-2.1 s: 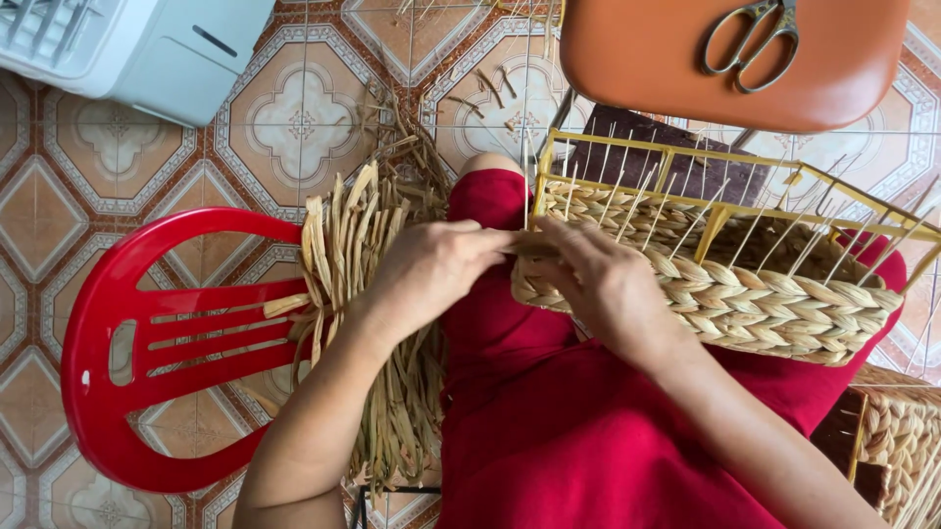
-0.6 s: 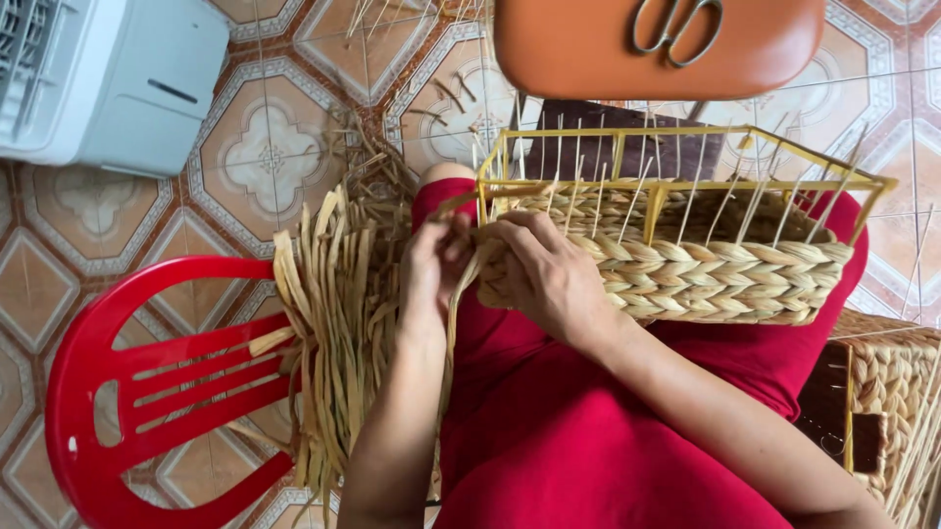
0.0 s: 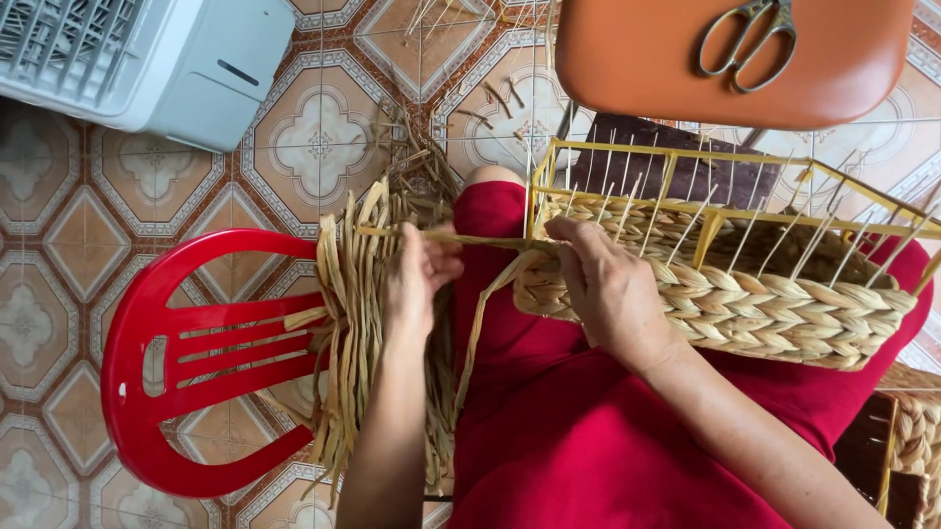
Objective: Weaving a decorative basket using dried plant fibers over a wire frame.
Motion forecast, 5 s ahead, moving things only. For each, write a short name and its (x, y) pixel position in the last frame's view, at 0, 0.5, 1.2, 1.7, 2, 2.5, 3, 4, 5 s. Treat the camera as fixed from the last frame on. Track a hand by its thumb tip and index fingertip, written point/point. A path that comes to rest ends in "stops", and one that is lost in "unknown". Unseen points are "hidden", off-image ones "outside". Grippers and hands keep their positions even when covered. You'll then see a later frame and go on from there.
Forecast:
woven wire-frame basket: (720, 264) (716, 262) (765, 296) (629, 250) (652, 244) (648, 254) (655, 313) (673, 352) (660, 341)
long tapered dried fiber strand: (478, 323) (492, 318) (509, 312) (566, 271) (656, 267) (688, 278) (669, 350) (756, 419) (606, 383)
short thick dried fiber strand: (441, 237) (511, 249) (502, 285) hidden hidden hidden hidden (770, 508) (759, 515)
left hand: (420, 230)/(450, 240) (515, 259)/(513, 246) (509, 246)/(522, 241) (510, 267)/(485, 193) (534, 240)/(536, 201) (533, 289)/(534, 262) (540, 315)/(543, 269) outside (829, 424)/(812, 387)
right hand: (564, 243)/(559, 227) (546, 251)/(547, 235) (565, 273)/(574, 266) (776, 287)/(781, 281) (796, 266)/(795, 256) (770, 274)/(768, 262) (767, 350)/(776, 313) (828, 393)/(839, 381) (846, 378)/(845, 362)

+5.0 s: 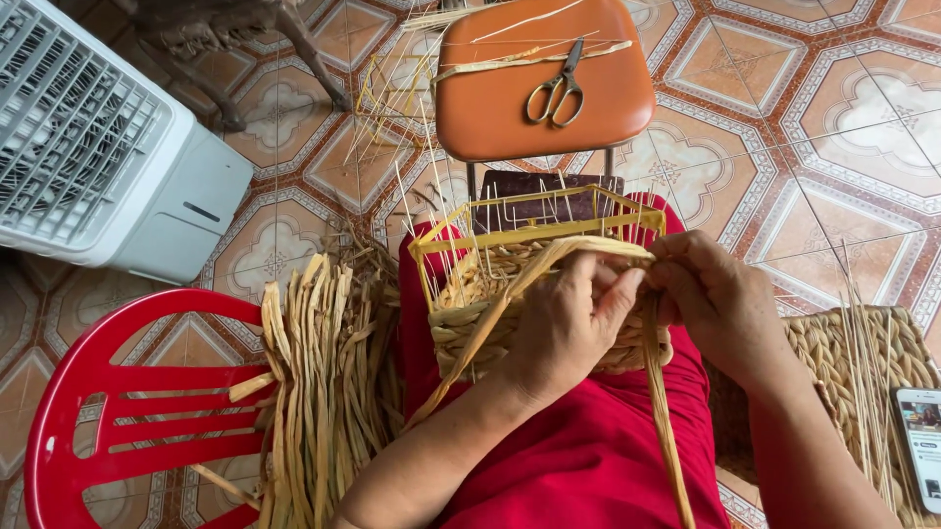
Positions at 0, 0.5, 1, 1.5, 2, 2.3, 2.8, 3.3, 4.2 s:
long tapered dried fiber strand: (497, 312) (504, 315) (589, 296) (441, 446) (460, 390) (471, 358) (487, 308) (463, 259) (323, 343)
short thick dried fiber strand: (662, 411) (658, 413) (653, 417) (512, 331) (686, 196) (518, 269) (522, 300) (526, 331) (553, 389)
left hand: (636, 276)/(623, 261) (626, 281)/(640, 270) (563, 301)/(552, 292) (580, 323)/(594, 306) (621, 287)/(622, 277) (578, 317)/(569, 286) (551, 347)/(562, 306) (502, 316)/(491, 285) (571, 331)/(557, 297)
right hand: (666, 269)/(661, 259) (663, 266)/(657, 261) (649, 278)/(651, 272) (644, 305)/(630, 273) (648, 284)/(643, 277) (619, 295)/(615, 285) (653, 267)/(647, 251) (591, 312)/(592, 287) (588, 302)/(579, 283)

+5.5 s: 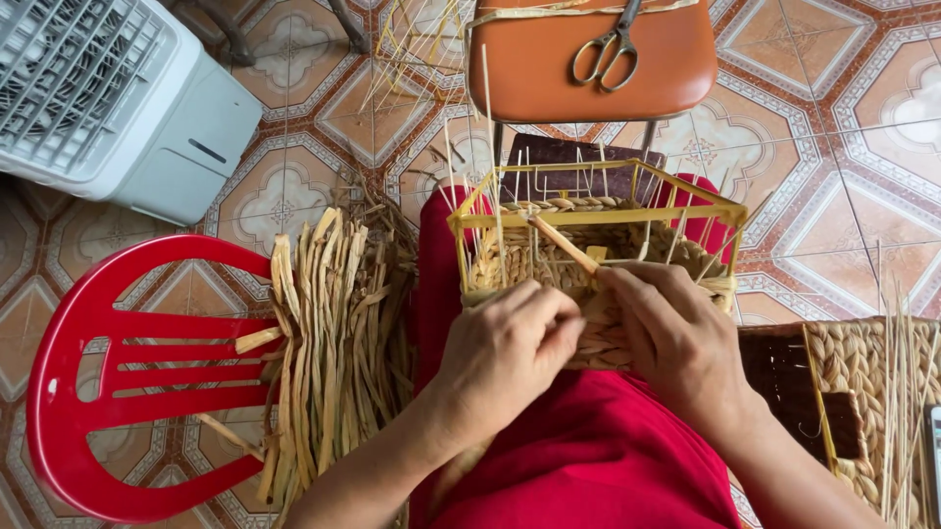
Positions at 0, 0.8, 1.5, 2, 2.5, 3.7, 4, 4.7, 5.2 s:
long tapered dried fiber strand: (463, 463) (486, 459) (525, 386) (525, 386) (525, 386) (525, 386) (525, 386) hidden hidden
short thick dried fiber strand: (565, 244) (566, 277) (568, 304) (563, 305) hidden hidden (689, 294) (679, 302) (654, 309)
left hand: (576, 320)/(561, 318) (587, 307)/(581, 297) (556, 303)/(557, 307) (549, 299)/(533, 310) (434, 299)/(436, 293) (460, 306)/(467, 294) (458, 304)/(462, 291) (653, 311)/(652, 298) (608, 345)/(610, 326)
right hand: (621, 301)/(611, 269) (612, 312)/(618, 295) (736, 293)/(737, 291) (773, 292)/(768, 299) (826, 294)/(824, 302) (653, 328)/(658, 295) (721, 331)/(719, 321) (711, 313)/(716, 298) (710, 303)/(704, 274)

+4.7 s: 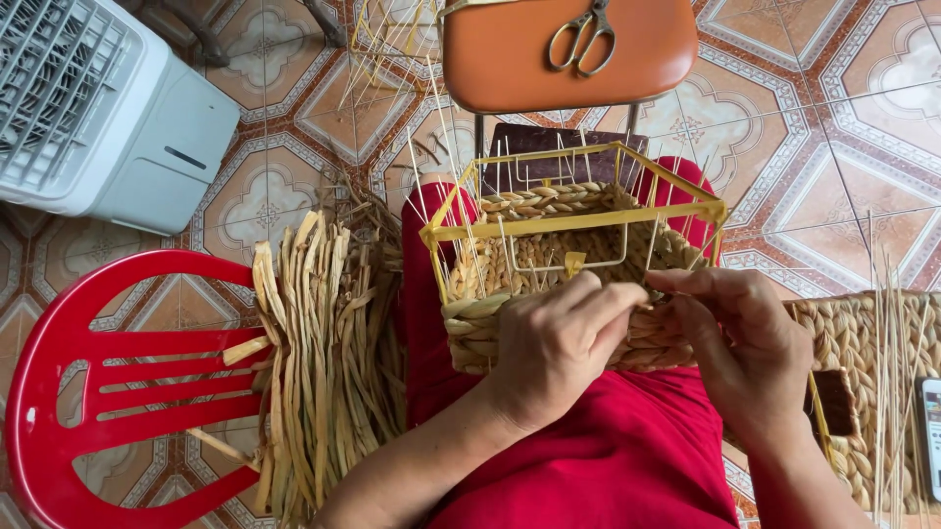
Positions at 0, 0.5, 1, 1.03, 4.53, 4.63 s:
woven wire-frame basket: (570, 262) (568, 263) (568, 270) (568, 270) hidden (613, 276)
short thick dried fiber strand: (654, 294) (628, 303) (607, 410) (622, 430) hidden hidden
long greenish dried fiber strand: hidden hidden hidden hidden (33, 292) (68, 302)
left hand: (629, 304)/(627, 291) (583, 343)/(583, 325) (544, 438)/(532, 402) (551, 476)/(541, 435) outside outside
right hand: (688, 303)/(692, 287) (686, 293)/(679, 264) (699, 368)/(674, 364) (702, 376)/(671, 374) unknown

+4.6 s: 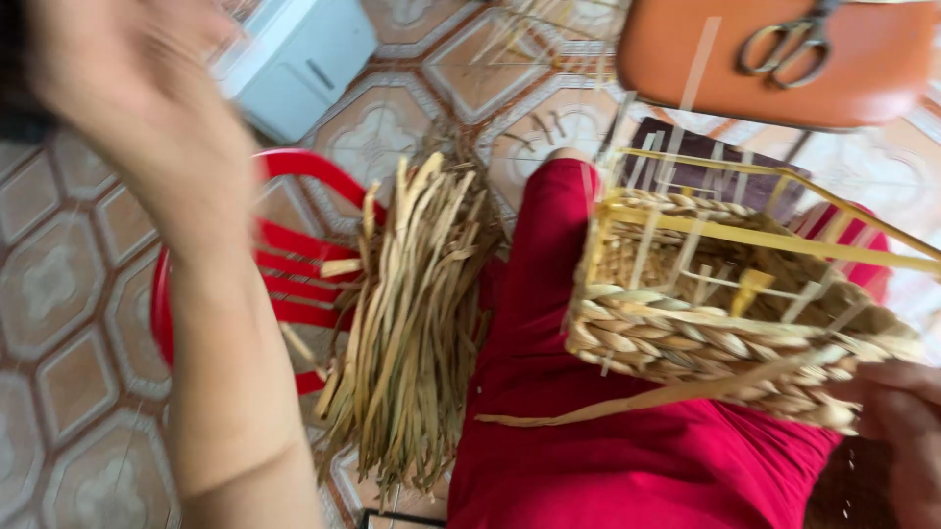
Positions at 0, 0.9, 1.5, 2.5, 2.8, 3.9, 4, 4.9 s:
woven wire-frame basket: (743, 294) (808, 303) (822, 293) (788, 296) (788, 306) (791, 309) (774, 304) (782, 310)
long tapered dried fiber strand: (662, 397) hidden hidden hidden (626, 396) hidden hidden (541, 366)
long greenish dried fiber strand: (230, 173) (517, 347) (534, 354) (523, 454) (575, 336) (534, 266) (522, 274) (601, 220)
left hand: (167, 2)/(197, 37) (754, 403)/(760, 369) (797, 359)/(796, 345) (692, 360)/(693, 341) (687, 294)/(720, 302) (698, 408)/(741, 334) (681, 366)/(719, 322) (713, 390)/(705, 380)
right hand: (888, 396)/(870, 390) (842, 375)/(845, 354) (828, 391)/(863, 393) (833, 369)/(837, 330) (767, 355)/(777, 326) (795, 343)/(811, 316) (805, 355)/(811, 326) (752, 343)/(766, 327)

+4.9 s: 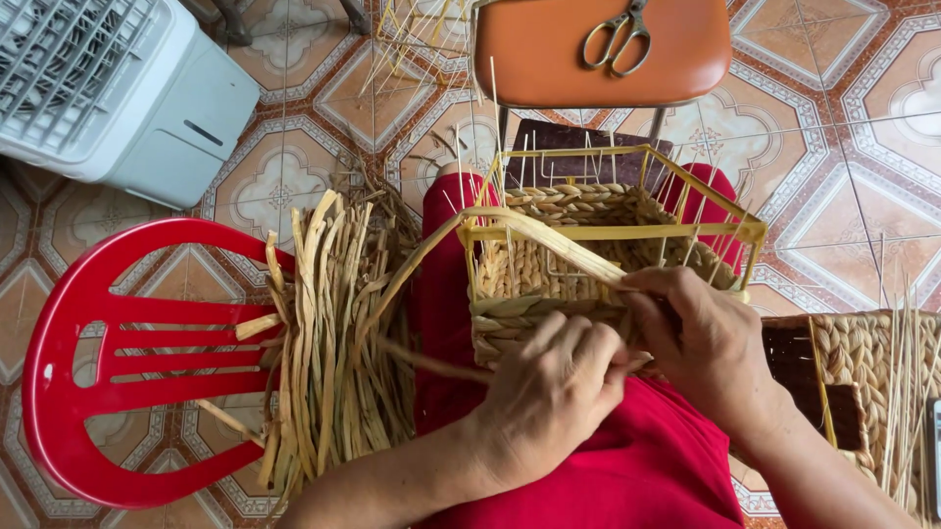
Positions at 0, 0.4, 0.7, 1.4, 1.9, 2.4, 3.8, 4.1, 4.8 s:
long tapered dried fiber strand: (441, 364) (557, 380) (591, 373) (560, 373) stops
long greenish dried fiber strand: (478, 215) (485, 256) (474, 317) (536, 401) (640, 389) (669, 370) (686, 326) (668, 296) (606, 272)
left hand: (611, 348)/(600, 341) (601, 294)/(587, 258) (630, 316)/(619, 294) (607, 293)/(587, 288) (596, 281)/(579, 291) (551, 277)/(536, 278) (534, 298)/(524, 306) (477, 301)/(485, 309) (407, 319)/(424, 313)
right hand: (631, 298)/(636, 280) (661, 341)/(625, 278) (642, 320)/(633, 284) (605, 287)/(616, 270) (612, 295)/(620, 281) (602, 292)/(604, 270) (613, 294)/(626, 285) (640, 294)/(654, 288) (853, 279)/(783, 256)

